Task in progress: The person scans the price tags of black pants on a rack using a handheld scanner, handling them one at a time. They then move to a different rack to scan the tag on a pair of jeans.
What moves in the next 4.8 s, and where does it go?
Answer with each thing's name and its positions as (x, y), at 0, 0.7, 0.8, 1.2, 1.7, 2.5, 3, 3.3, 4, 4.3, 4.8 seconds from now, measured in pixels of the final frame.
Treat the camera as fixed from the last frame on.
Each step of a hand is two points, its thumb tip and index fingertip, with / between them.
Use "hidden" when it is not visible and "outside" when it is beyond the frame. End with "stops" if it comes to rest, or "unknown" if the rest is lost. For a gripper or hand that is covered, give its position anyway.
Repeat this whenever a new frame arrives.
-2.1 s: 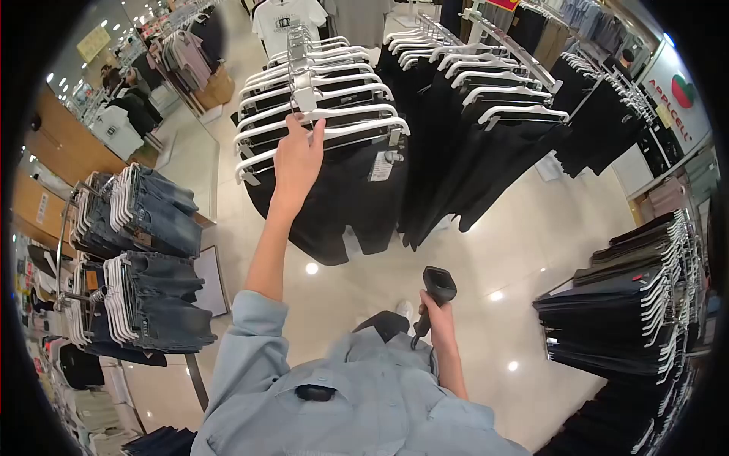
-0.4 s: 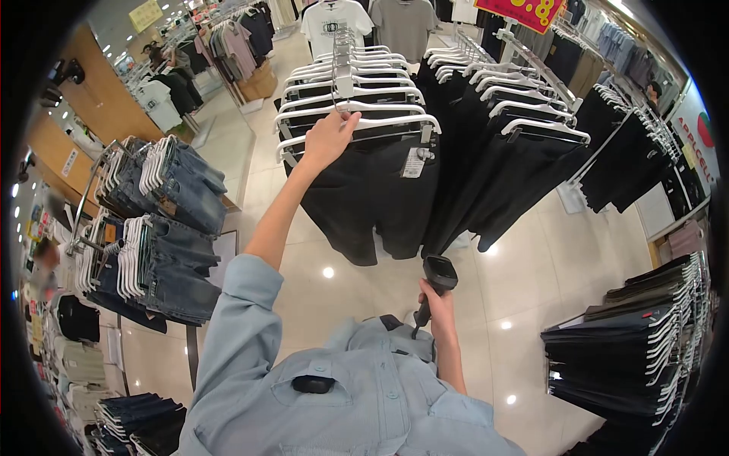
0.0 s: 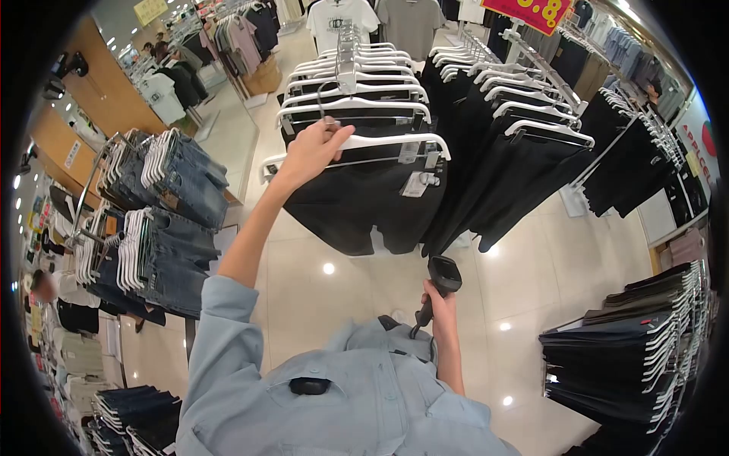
black handheld barcode scanner: (443, 277) (409, 271) (401, 274) (371, 289) (362, 292) (367, 290) (413, 280) (426, 287) (422, 288) (419, 290) (427, 293)
black pants on white hanger: (362, 199) (305, 247) (299, 251) (284, 274) (280, 287) (287, 300) (322, 258) (353, 214) (365, 184) (361, 192) (361, 192)
left hand: (349, 130)/(339, 137) (241, 175)/(242, 189) (236, 180)/(237, 195) (224, 212)/(228, 227) (209, 239)/(216, 261) (222, 253)/(229, 274) (306, 187)/(292, 204) (342, 121)/(331, 136) (359, 112)/(349, 127) (359, 119)/(349, 126) (354, 114)/(345, 116)
right hand: (425, 282)/(426, 286) (392, 280)/(395, 283) (384, 286)/(387, 286) (355, 304)/(361, 295) (348, 308)/(353, 298) (355, 304)/(360, 294) (394, 289)/(400, 289) (407, 292)/(413, 297) (403, 296)/(410, 298) (401, 298)/(409, 301) (408, 301)/(412, 303)

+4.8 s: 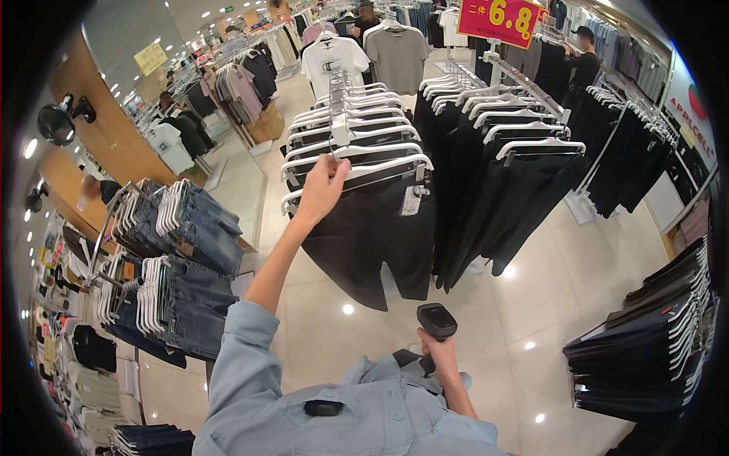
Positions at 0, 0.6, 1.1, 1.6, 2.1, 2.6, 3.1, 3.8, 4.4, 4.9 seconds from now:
black handheld barcode scanner: (436, 323) (437, 320) (434, 313) (437, 315) (414, 313) (389, 322) (379, 328) (375, 334) (390, 331) (410, 324)
black pants on white hanger: (370, 158) (370, 158) (364, 158) (355, 160) (273, 261) (218, 299) (231, 323) (266, 323) (289, 302) (361, 254)
left hand: (349, 163)/(342, 165) (321, 130)/(336, 150) (346, 156)/(332, 156) (331, 153)/(320, 153) (249, 225)/(239, 236) (195, 273)/(178, 290) (193, 294)/(175, 313) (213, 300)/(190, 314) (245, 276)/(216, 285) (349, 198)/(320, 204)
right hand: (419, 331)/(423, 333) (420, 330)/(425, 330) (418, 322)/(423, 325) (420, 323)/(425, 325) (400, 324)/(405, 326) (377, 336)/(382, 336) (365, 344)/(370, 334) (363, 349)/(366, 337) (377, 346)/(381, 334) (394, 336)/(399, 325)

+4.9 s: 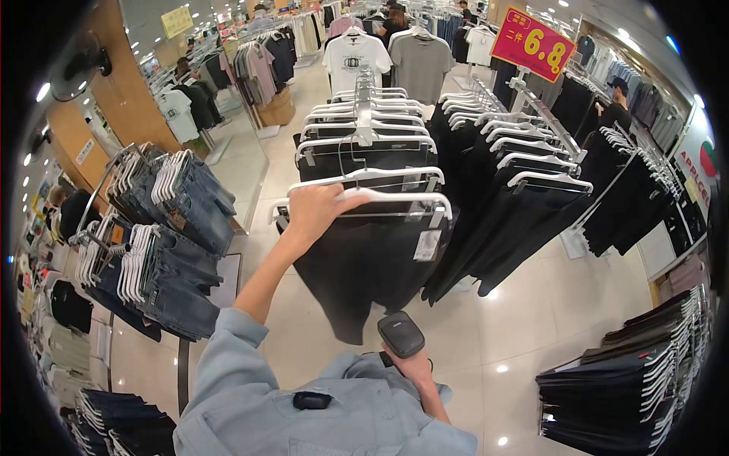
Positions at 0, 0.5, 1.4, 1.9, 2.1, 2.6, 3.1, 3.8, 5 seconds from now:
black handheld barcode scanner: (401, 335) (405, 335) (399, 340) (398, 338) (396, 342) (393, 341) (379, 339) (382, 343) (400, 329)
black pants on white hanger: (367, 260) (372, 229) (365, 237) (364, 241) (369, 240) (364, 239) (364, 239) (374, 237) (377, 228)
left hand: (362, 202)/(332, 202) (375, 167)/(345, 176) (357, 168)/(345, 167) (366, 187)/(352, 170) (360, 178)/(346, 176) (326, 167)/(314, 181) (350, 165)/(348, 157) (375, 180)/(361, 169) (375, 180)/(362, 165)
right hand: (383, 345)/(390, 334) (387, 345)/(395, 337) (382, 350)/(389, 342) (382, 346)/(389, 343) (378, 351)/(385, 346) (377, 353)/(383, 345) (365, 349)/(371, 344) (368, 353)/(374, 344) (385, 336)/(391, 338)

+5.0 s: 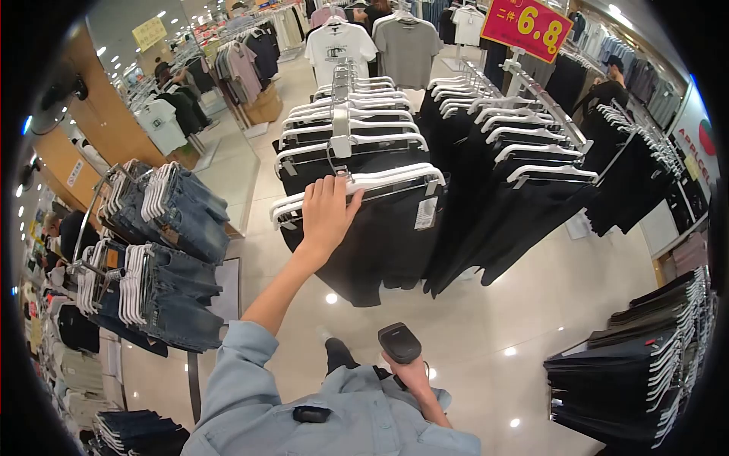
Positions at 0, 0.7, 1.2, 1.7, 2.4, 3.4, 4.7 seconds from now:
black handheld barcode scanner: (399, 344) (373, 341) (370, 335) (376, 322) (360, 321) (312, 329) (365, 330)
black pants on white hanger: (367, 239) (360, 236) (352, 237) stops
black pants on white hanger: (370, 160) (370, 160) (370, 160) (338, 168) (243, 214) (192, 317) (290, 295)
left hand: (359, 192)/(343, 177) (340, 205)/(333, 178) (306, 158)/(305, 152) (342, 145)/(335, 145) (235, 168)/(225, 179) (157, 283)/(151, 296) (283, 250)/(269, 243)
right hand: (383, 353)/(389, 353) (356, 350)/(363, 354) (354, 345)/(360, 345) (357, 329)/(363, 332) (343, 331)/(348, 334) (298, 345)/(303, 338) (348, 340)/(354, 329)

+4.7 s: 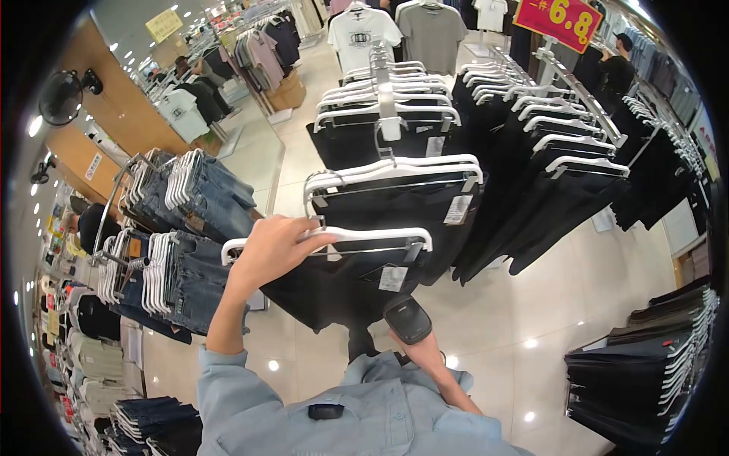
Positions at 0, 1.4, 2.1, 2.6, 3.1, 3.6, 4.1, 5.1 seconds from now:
black handheld barcode scanner: (407, 319) (436, 324) (432, 330) (431, 321) (426, 309) (425, 315) (424, 325) (427, 331)
black pants on white hanger: (336, 285) (401, 225) (397, 228) (402, 223) (399, 208) (401, 210) (400, 219) (399, 222)
left hand: (331, 238)/(314, 231) (399, 175)/(383, 165) (396, 172)/(374, 143) (394, 175)/(377, 152) (392, 154)/(374, 141) (379, 159)/(376, 142) (375, 158)/(377, 140) (379, 170)/(374, 146)
right hand: (390, 330)/(395, 318) (415, 334)/(420, 327) (411, 340)/(417, 332) (411, 331)/(418, 323) (405, 317)/(411, 311) (404, 323)/(411, 317) (404, 334)/(411, 325) (406, 341)/(414, 332)

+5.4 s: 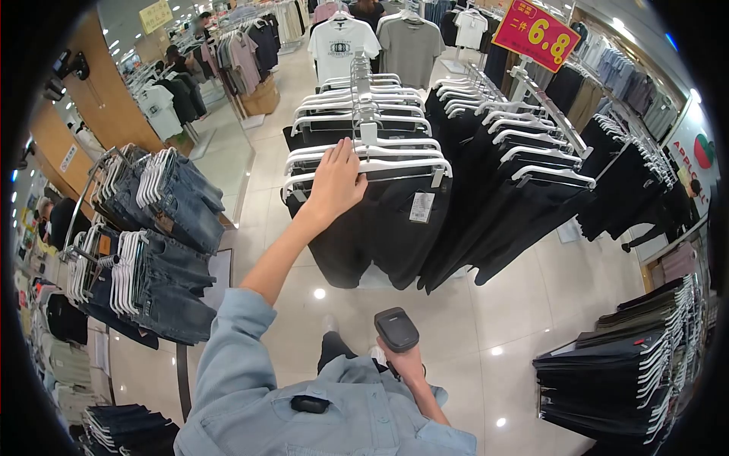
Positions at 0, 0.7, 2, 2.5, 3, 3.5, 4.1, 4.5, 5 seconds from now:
black handheld barcode scanner: (395, 331) (402, 332) (403, 334) (399, 319) (386, 291) (377, 286) (369, 304) (354, 317) (350, 326)
black pants on white hanger: hidden hidden hidden hidden (344, 132) (320, 134) (272, 269) (269, 300) (269, 304)
left hand: (358, 173)/(352, 155) (365, 168)/(361, 154) (359, 165)/(355, 146) (342, 145)/(347, 121) (346, 122)/(339, 122) (321, 116)/(305, 116) (253, 257)/(248, 270) (241, 290)/(236, 300) (227, 301)/(226, 317)
right hand: (378, 338)/(383, 335) (384, 339)/(388, 337) (386, 343)/(390, 338) (381, 325)/(386, 320) (368, 295)/(372, 298) (360, 291)/(365, 293) (354, 313)/(360, 306) (342, 332)/(346, 321) (339, 342)/(341, 335)

